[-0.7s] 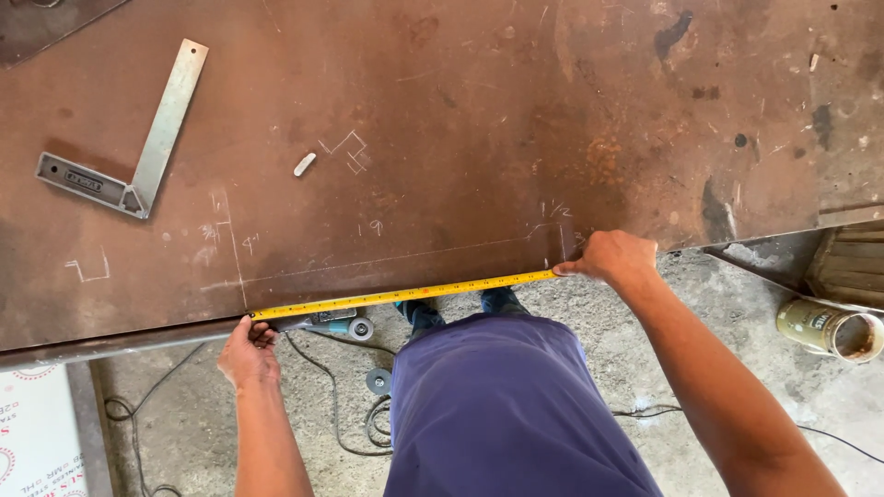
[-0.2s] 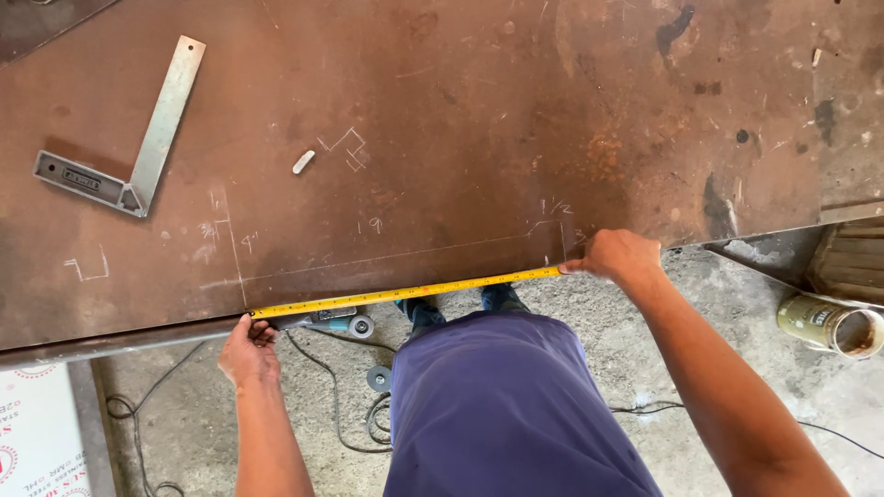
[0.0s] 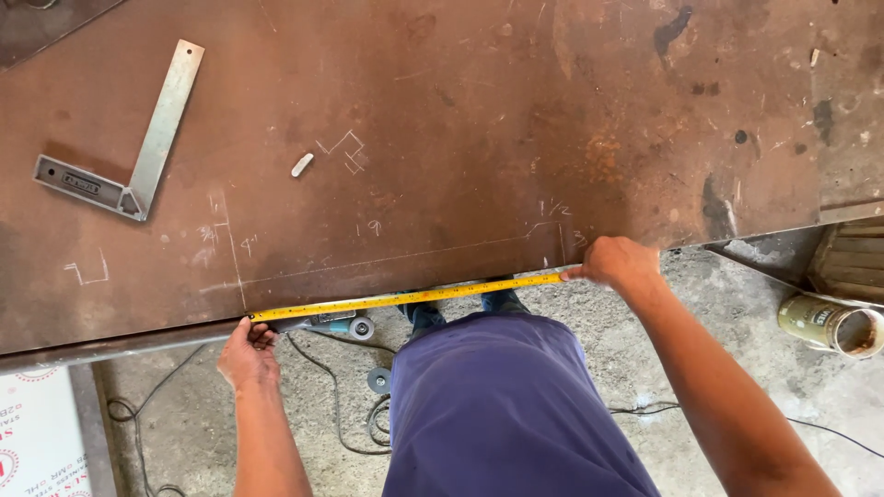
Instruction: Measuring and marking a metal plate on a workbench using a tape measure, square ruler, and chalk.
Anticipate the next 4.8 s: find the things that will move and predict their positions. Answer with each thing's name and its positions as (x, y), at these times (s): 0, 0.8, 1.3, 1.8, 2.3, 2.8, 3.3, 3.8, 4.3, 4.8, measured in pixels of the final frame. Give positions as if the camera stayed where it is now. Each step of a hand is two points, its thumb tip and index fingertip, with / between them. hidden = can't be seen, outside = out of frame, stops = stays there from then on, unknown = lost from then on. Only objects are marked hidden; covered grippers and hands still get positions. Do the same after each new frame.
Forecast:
yellow tape measure: (410, 297) (406, 293) (406, 293) (414, 291) (443, 286) (420, 289) (436, 289) stops
left hand: (244, 321)/(249, 321) (244, 319)/(248, 321) (245, 319)/(250, 321) (250, 312)/(254, 313) (274, 307)/(280, 309) (257, 308)/(261, 311) (266, 311)/(272, 313) stops
right hand: (561, 280)/(595, 273) (551, 271)/(598, 267) (549, 272)/(599, 266) (556, 276)/(609, 275) (579, 270)/(634, 274) (567, 274)/(608, 271) (574, 270)/(611, 265) (574, 268)/(615, 269) (574, 268)/(614, 265) (572, 268)/(611, 263)

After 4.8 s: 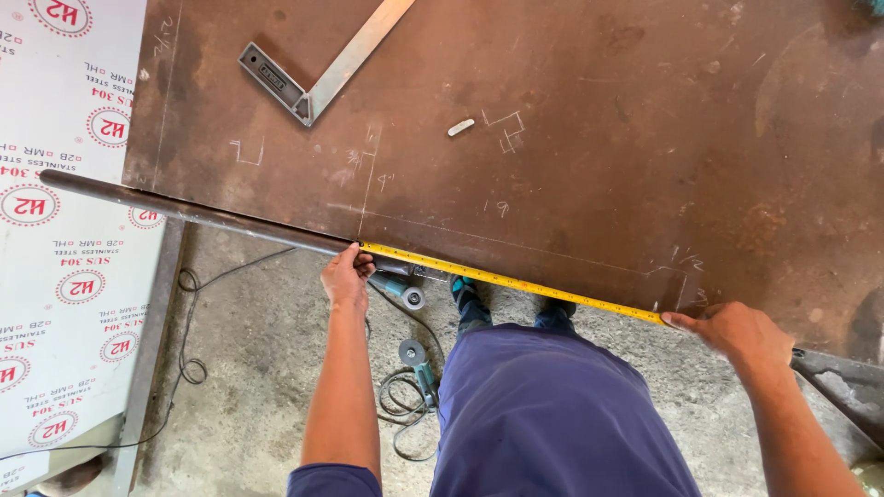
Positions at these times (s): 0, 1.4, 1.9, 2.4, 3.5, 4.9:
left hand: (353, 245)/(358, 249) (354, 244)/(358, 249) (354, 244)/(358, 248) (354, 244)/(358, 249) (355, 244)/(359, 248) (436, 260)/(438, 261)
right hand: (663, 319)/(703, 330) (665, 320)/(704, 333) (666, 319)/(706, 335) (666, 320)/(706, 335) (667, 319)/(711, 337) (537, 302)/(535, 273)

